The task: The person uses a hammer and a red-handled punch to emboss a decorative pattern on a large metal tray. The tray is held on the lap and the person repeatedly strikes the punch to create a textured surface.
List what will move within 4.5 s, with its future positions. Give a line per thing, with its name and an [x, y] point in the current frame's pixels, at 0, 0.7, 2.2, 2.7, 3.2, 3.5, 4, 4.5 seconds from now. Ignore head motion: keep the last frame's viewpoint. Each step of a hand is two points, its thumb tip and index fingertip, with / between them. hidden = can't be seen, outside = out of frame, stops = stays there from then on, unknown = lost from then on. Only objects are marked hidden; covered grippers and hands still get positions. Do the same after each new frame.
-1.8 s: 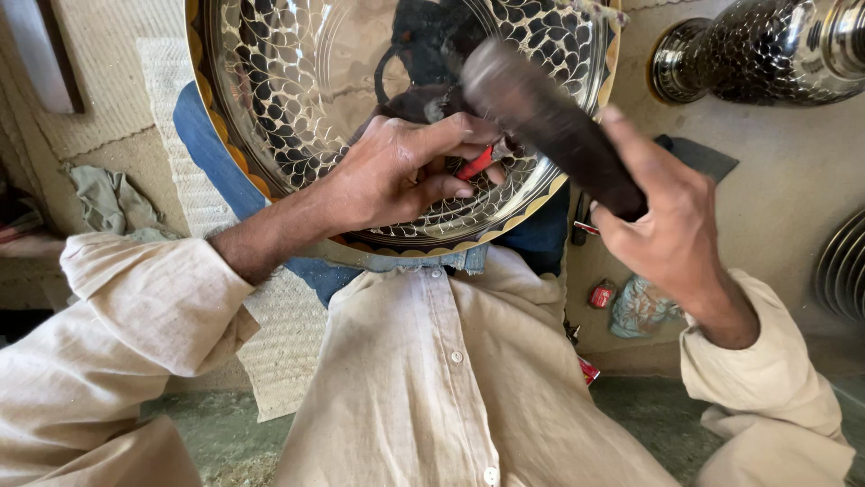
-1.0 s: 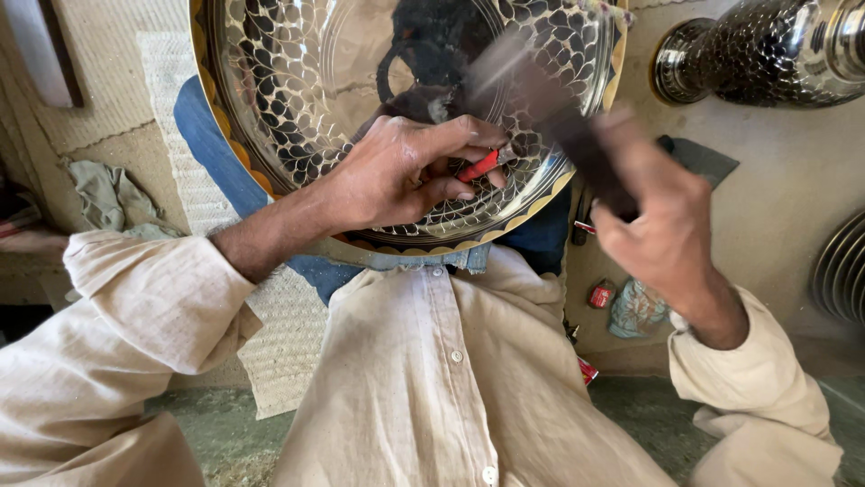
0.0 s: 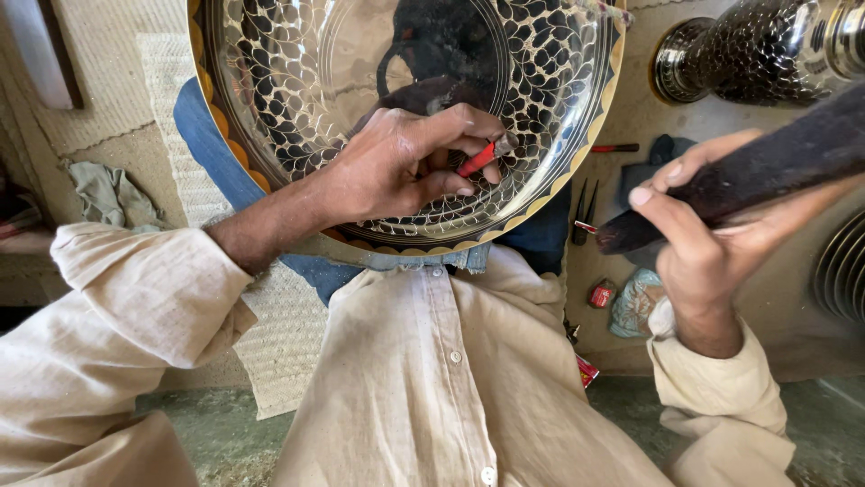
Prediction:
dark wooden mallet stick: [764, 169] [663, 86] [720, 100] [604, 107] [601, 108] [607, 106] [552, 123] [571, 118]
right hand: [634, 188]/[742, 124] [601, 190]/[636, 104] [623, 186]/[744, 108] [606, 189]/[656, 106] [605, 186]/[648, 106] [599, 189]/[649, 103] [606, 177]/[631, 117] [603, 194]/[637, 103]

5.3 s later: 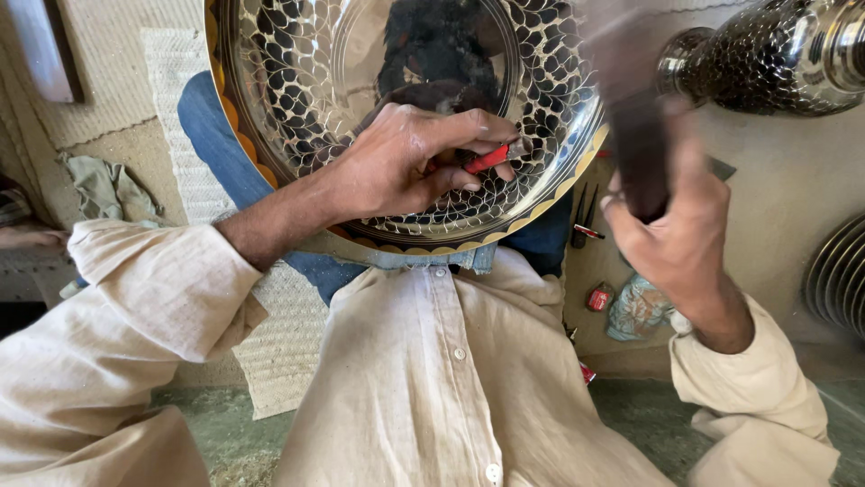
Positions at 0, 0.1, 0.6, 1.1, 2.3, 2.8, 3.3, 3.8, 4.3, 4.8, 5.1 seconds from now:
dark wooden mallet stick: [630, 103] [577, 126] [626, 101] [594, 121] [618, 114] [683, 95] [653, 132] [657, 80] [548, 78] [631, 69] [633, 68]
red-handled metal punch: [489, 158] [486, 153] [487, 152] [487, 135] [496, 152] [495, 157] [478, 119] [486, 112] [489, 119] stops
left hand: [479, 184]/[513, 129] [482, 182]/[515, 123] [476, 181]/[511, 121] [473, 171]/[498, 114] [486, 179]/[523, 120] [476, 179]/[514, 133] [480, 150]/[487, 86] [488, 140]/[487, 75] [486, 147]/[492, 105] [492, 144]/[503, 82] [493, 143]/[503, 84]
right hand: [611, 191]/[651, 113] [613, 189]/[640, 112] [615, 182]/[671, 98] [614, 192]/[644, 114] [619, 188]/[679, 113] [614, 194]/[655, 110] [558, 195]/[602, 163] [651, 153]/[720, 84] [666, 141]/[663, 53] [647, 134]/[677, 38] [642, 145]/[698, 42]

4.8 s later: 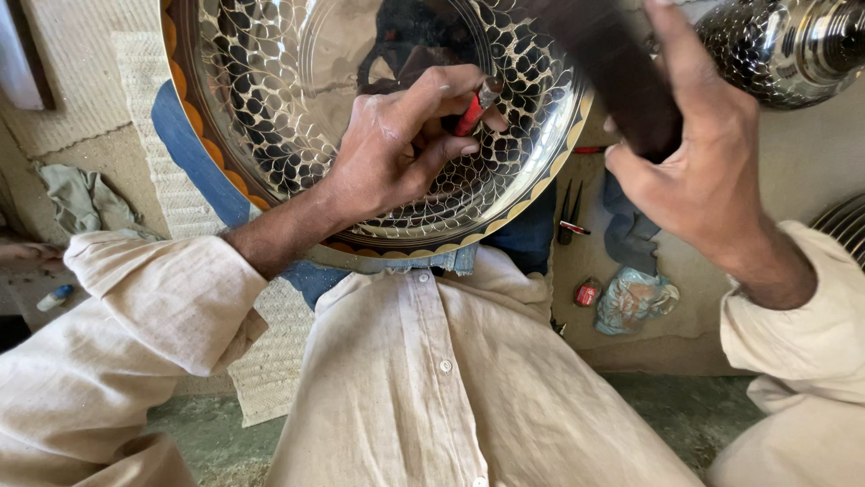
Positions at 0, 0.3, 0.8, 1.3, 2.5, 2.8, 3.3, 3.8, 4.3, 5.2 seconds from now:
dark wooden mallet stick: [608, 57] [610, 56] [551, 64] [652, 53] [560, 88] [653, 66] [578, 94] [577, 91] [548, 84] [654, 51]
left hand: [473, 138]/[480, 74] [474, 137]/[480, 76] [474, 141]/[483, 71] [476, 142]/[489, 79] [473, 149]/[491, 91] [473, 152]/[492, 94] [468, 152]/[496, 92] [458, 145]/[465, 73] [458, 149]/[471, 89] [458, 146]/[466, 90]
right hand: [628, 123]/[651, 23] [623, 134]/[672, 27] [627, 139]/[630, 39] [622, 139]/[681, 34] [617, 148]/[631, 67] [607, 164]/[650, 73] [623, 154]/[644, 84] [610, 165]/[633, 77] [630, 143]/[624, 69] [616, 147]/[651, 48]

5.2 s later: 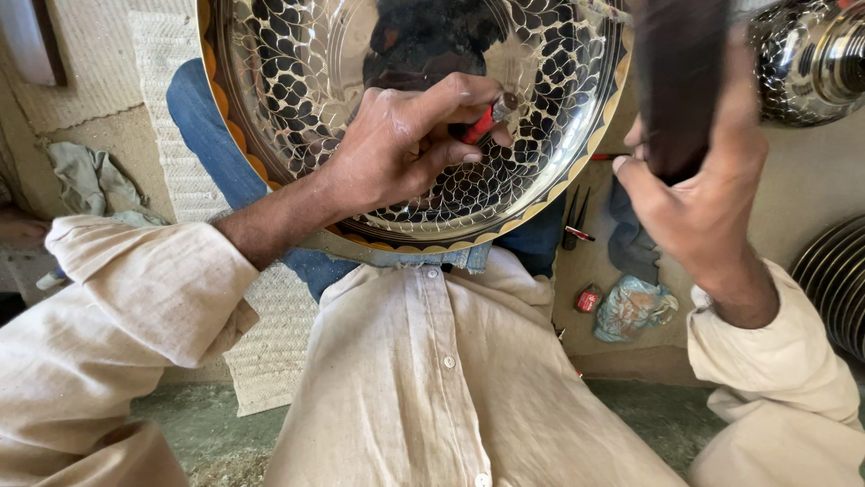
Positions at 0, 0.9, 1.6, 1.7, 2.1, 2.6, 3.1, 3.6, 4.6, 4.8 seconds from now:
dark wooden mallet stick: [683, 68] [603, 77] [635, 66] [569, 76] [646, 62] [554, 87] [666, 61] [704, 68] [669, 168] [657, 143]
red-handled metal punch: [481, 126] [482, 127] [484, 123] [482, 127] [482, 121] [480, 128] [479, 123] [483, 127] [454, 160] [456, 157]
large round patterned metal tray: [415, 57] [415, 57] [415, 57] [415, 57] [415, 57] [415, 57] [415, 57] [415, 57] [423, 27] [424, 16]
left hand: [479, 149]/[494, 94] [477, 157]/[493, 92] [472, 155]/[491, 91] [477, 155]/[495, 96] [476, 149]/[495, 86] [471, 158]/[497, 94] [473, 150]/[492, 92] [475, 154]/[495, 94] [453, 191]/[455, 123] [456, 191]/[461, 113]
right hand: [635, 159]/[683, 64] [608, 157]/[662, 51] [617, 157]/[679, 51] [620, 148]/[641, 64] [627, 144]/[709, 42] [622, 149]/[625, 65] [628, 152]/[724, 62] [623, 158]/[712, 59] [562, 189]/[616, 161] [577, 212]/[622, 171]

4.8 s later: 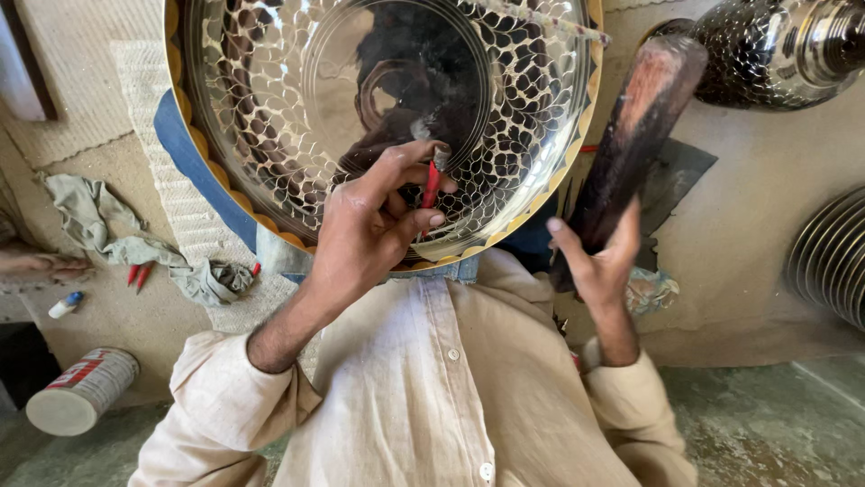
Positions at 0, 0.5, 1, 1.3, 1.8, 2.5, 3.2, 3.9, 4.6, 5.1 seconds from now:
dark wooden mallet stick: [629, 152] [602, 107] [520, 153] [525, 128] [512, 136] [560, 126] [681, 98] [562, 98] [517, 119] [512, 145]
left hand: [435, 216]/[431, 145] [426, 217]/[414, 150] [430, 226]/[418, 158] [427, 224]/[417, 153] [427, 224]/[417, 156] [443, 215]/[425, 151] [453, 212]/[435, 150] [450, 209]/[433, 146] [453, 209]/[438, 150] [455, 212]/[442, 153]
right hand: [558, 222]/[598, 179] [587, 209]/[657, 101] [600, 218]/[565, 120] [605, 208]/[591, 109] [591, 217]/[557, 137] [573, 226]/[606, 125] [642, 157]/[702, 66] [601, 191]/[568, 105] [600, 191]/[549, 111] [600, 184]/[566, 99]

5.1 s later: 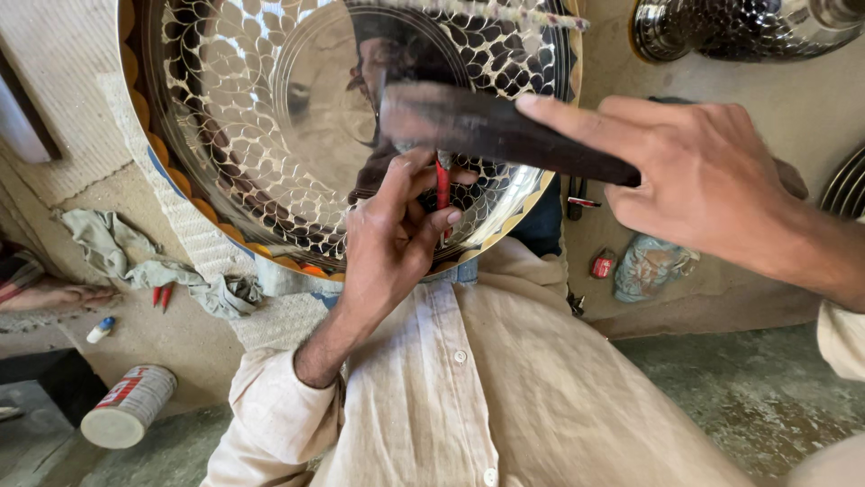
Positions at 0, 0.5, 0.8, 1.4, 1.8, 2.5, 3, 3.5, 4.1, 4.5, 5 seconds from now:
dark wooden mallet stick: [507, 133] [513, 109] [562, 76] [531, 96] [555, 86] [620, 77] [556, 92] [520, 147] [565, 80] [554, 92] [573, 77]
right hand: [606, 163]/[559, 78] [613, 172]/[559, 72] [606, 170]/[560, 77] [607, 175]/[581, 69] [612, 178]/[589, 76] [615, 181]/[651, 41] [611, 187]/[587, 82] [611, 197]/[565, 105] [615, 190]/[583, 89] [605, 187]/[590, 68] [609, 192]/[592, 74]

